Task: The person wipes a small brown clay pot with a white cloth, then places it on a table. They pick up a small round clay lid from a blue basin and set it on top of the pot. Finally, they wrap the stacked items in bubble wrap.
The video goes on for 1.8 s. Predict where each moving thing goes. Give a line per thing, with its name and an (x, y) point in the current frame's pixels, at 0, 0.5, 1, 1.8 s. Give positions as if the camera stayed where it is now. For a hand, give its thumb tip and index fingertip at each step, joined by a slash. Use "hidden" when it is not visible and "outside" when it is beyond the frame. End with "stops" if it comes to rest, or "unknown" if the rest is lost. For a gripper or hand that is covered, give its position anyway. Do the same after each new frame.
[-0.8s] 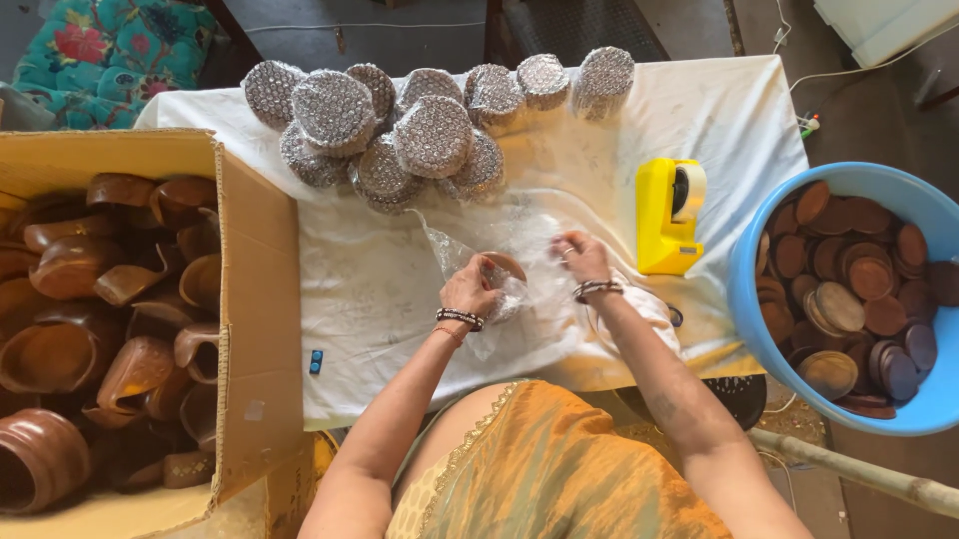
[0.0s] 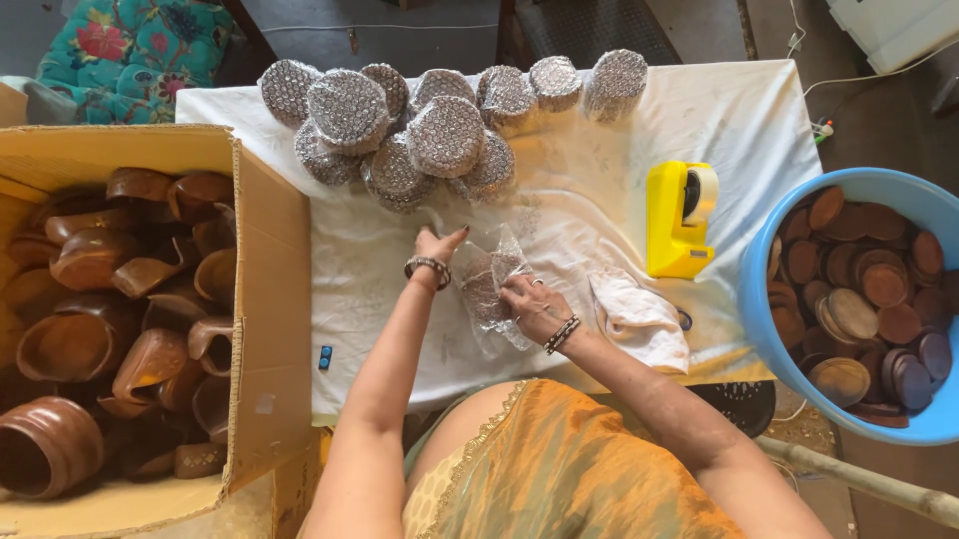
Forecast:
left hand: (462, 229)/(435, 223) (493, 293)/(504, 276) (488, 314)/(505, 277) (502, 293)/(507, 283)
right hand: (516, 307)/(502, 294) (515, 312)/(508, 299) (541, 321)/(515, 310) (508, 279)/(515, 268)

